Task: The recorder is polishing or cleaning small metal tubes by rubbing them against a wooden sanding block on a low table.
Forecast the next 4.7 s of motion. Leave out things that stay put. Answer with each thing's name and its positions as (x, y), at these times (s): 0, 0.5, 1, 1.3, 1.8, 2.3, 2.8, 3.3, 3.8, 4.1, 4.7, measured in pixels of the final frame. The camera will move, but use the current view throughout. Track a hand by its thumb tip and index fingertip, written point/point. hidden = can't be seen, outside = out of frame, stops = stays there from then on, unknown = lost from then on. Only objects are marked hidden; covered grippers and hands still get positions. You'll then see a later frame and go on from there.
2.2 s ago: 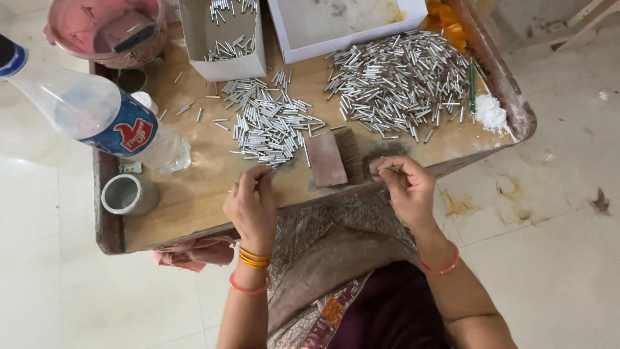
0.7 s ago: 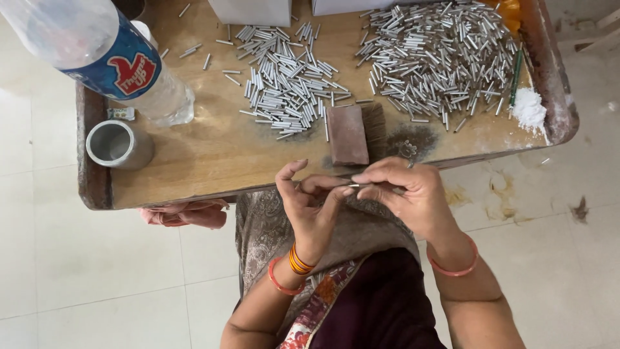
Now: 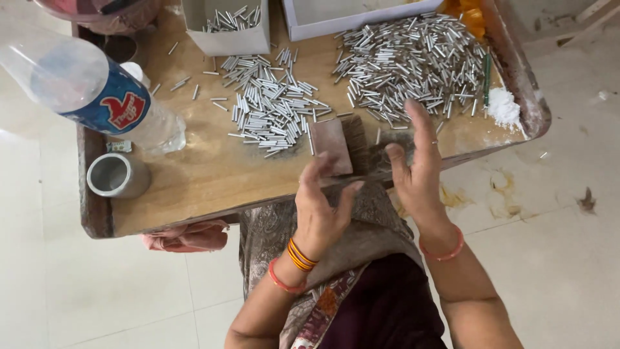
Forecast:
small silver metal tube: hidden hidden hidden hidden hidden hidden hidden hidden (354, 197) (355, 197) (342, 201)
left hand: (350, 182)/(321, 154) (351, 161)/(342, 136) (359, 153)/(356, 139) (359, 158)/(352, 137) (348, 194)/(336, 177) (356, 190)/(339, 163) (286, 162)/(284, 156) (310, 172)/(308, 170) (348, 201)/(312, 171) (347, 200)/(308, 177) (334, 202)/(295, 179)
right hand: (382, 152)/(391, 124) (381, 151)/(385, 128) (365, 155)/(367, 144) (385, 154)/(390, 146) (386, 176)/(389, 169) (361, 205)/(366, 190) (392, 155)/(390, 155) (383, 175)/(384, 172) (365, 195)/(364, 191) (363, 195)/(366, 191) (348, 208)/(346, 197)

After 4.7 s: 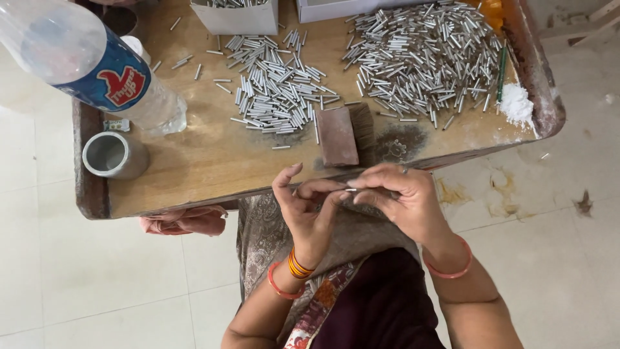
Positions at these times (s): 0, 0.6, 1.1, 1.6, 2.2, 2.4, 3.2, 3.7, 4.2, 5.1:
small silver metal tube: (281, 147) (281, 147) (281, 147) (281, 147) (281, 147) (281, 147) (281, 147) (281, 147) (308, 162) (360, 190)
left hand: (342, 192)/(303, 167) (340, 193)/(301, 168) (333, 185)/(306, 162) (367, 163)/(352, 120) (366, 153)/(365, 130) (367, 153)/(366, 132) (360, 179)/(348, 158) (366, 187)/(344, 156) (301, 161)/(299, 152) (354, 194)/(319, 167)
right hand: (357, 198)/(355, 186) (353, 196)/(352, 189) (344, 198)/(347, 171) (410, 132)/(407, 99) (375, 151)/(372, 139) (374, 153)/(375, 139) (399, 165)/(403, 155) (370, 200)/(378, 187) (397, 156)/(397, 155) (368, 188)/(370, 184)

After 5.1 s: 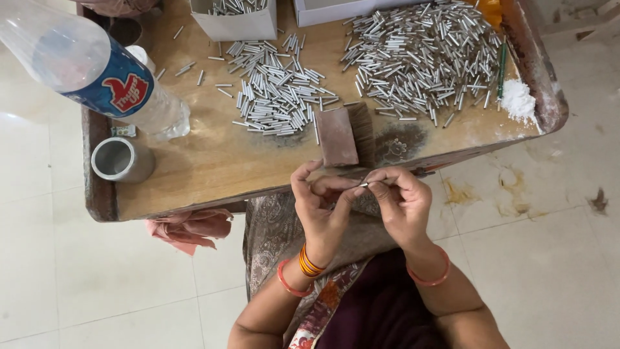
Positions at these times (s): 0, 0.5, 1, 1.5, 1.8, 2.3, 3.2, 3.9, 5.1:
small silver metal tube: (363, 185) (356, 185) (349, 189) (347, 192) (349, 190) (347, 194) hidden hidden hidden
left hand: (357, 189)/(321, 162) (345, 185)/(315, 170) (344, 192)/(306, 168) (342, 192)/(307, 172) (339, 192)/(305, 177) (337, 193)/(305, 183) (337, 185)/(315, 174) (357, 160)/(348, 133) (372, 165)/(365, 121)
right hand: (371, 183)/(373, 179) (364, 193)/(361, 173) (358, 193)/(356, 184) (354, 196)/(353, 188) (356, 201)/(352, 184) (352, 193)/(353, 187) (355, 192)/(352, 174) (390, 147)/(394, 123) (399, 162)/(403, 142)

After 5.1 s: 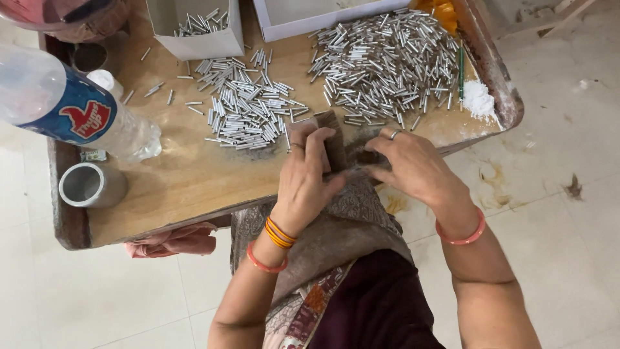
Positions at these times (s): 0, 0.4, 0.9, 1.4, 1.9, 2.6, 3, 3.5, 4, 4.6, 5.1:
small silver metal tube: hidden hidden hidden hidden (334, 193) (329, 199) (317, 199) (313, 202) hidden hidden hidden
left hand: (342, 175)/(329, 133) (353, 196)/(333, 159) (330, 192)/(315, 169) (263, 152)/(259, 149) (326, 197)/(319, 185) (320, 198)/(287, 189) (312, 199)/(275, 186) (307, 203)/(269, 188) (320, 186)/(290, 166) (326, 159)/(324, 142) (337, 159)/(332, 148)
right hand: (372, 169)/(373, 148) (365, 187)/(366, 177) (339, 202)/(339, 189) (369, 152)/(368, 152) (350, 191)/(349, 187) (339, 195)/(339, 185) (324, 204)/(321, 195) (325, 210)/(318, 195) (339, 162)/(348, 134) (346, 155)/(343, 142) (343, 159)/(345, 149)

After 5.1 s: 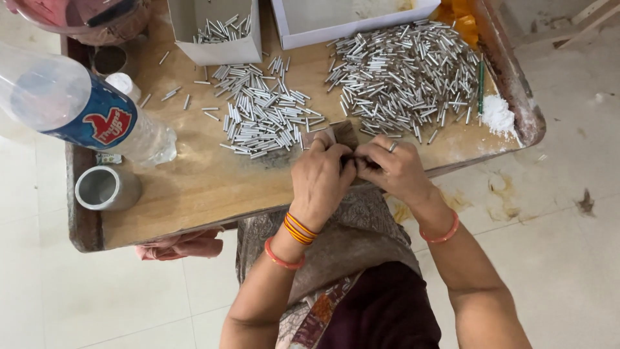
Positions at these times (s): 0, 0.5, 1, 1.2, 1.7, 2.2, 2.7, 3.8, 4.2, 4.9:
small silver metal tube: hidden hidden hidden hidden hidden hidden (343, 204) (329, 206) (327, 207) (332, 199)
left hand: (351, 163)/(346, 152) (352, 186)/(340, 146) (365, 202)/(343, 164) (348, 198)/(327, 170) (308, 188)/(303, 182) (286, 154)/(284, 152) (338, 210)/(313, 184) (326, 208)/(293, 193) (325, 210)/(287, 190) (323, 207)/(279, 189)
right hand: (357, 163)/(360, 153) (381, 180)/(383, 160) (375, 202)/(376, 194) (356, 212)/(361, 200) (369, 179)/(368, 180) (380, 165)/(380, 163) (359, 199)/(357, 195) (342, 212)/(336, 201) (337, 215)/(334, 200) (337, 206)/(335, 195)

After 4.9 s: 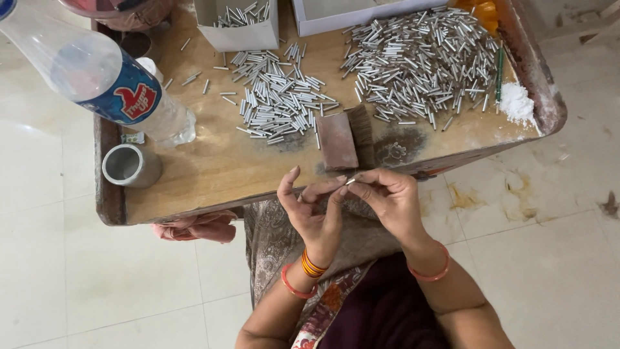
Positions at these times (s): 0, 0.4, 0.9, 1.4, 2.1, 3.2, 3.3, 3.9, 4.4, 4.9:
small silver metal tube: (350, 181) (337, 180) (349, 189) (353, 196) hidden hidden hidden hidden hidden hidden
left hand: (341, 188)/(298, 167) (331, 188)/(288, 168) (341, 193)/(309, 170) (348, 199)/(312, 175) (357, 173)/(349, 130) (359, 164)/(342, 135) (345, 158)/(341, 139) (373, 150)/(369, 138) (373, 164)/(365, 120) (382, 188)/(363, 148)
right hand: (353, 189)/(352, 179) (364, 192)/(359, 193) (356, 213)/(358, 210) (360, 199)/(359, 190) (395, 141)/(401, 124) (405, 140)/(397, 109) (386, 147)/(384, 129) (377, 151)/(381, 140) (402, 167)/(404, 148) (392, 181)/(396, 175)

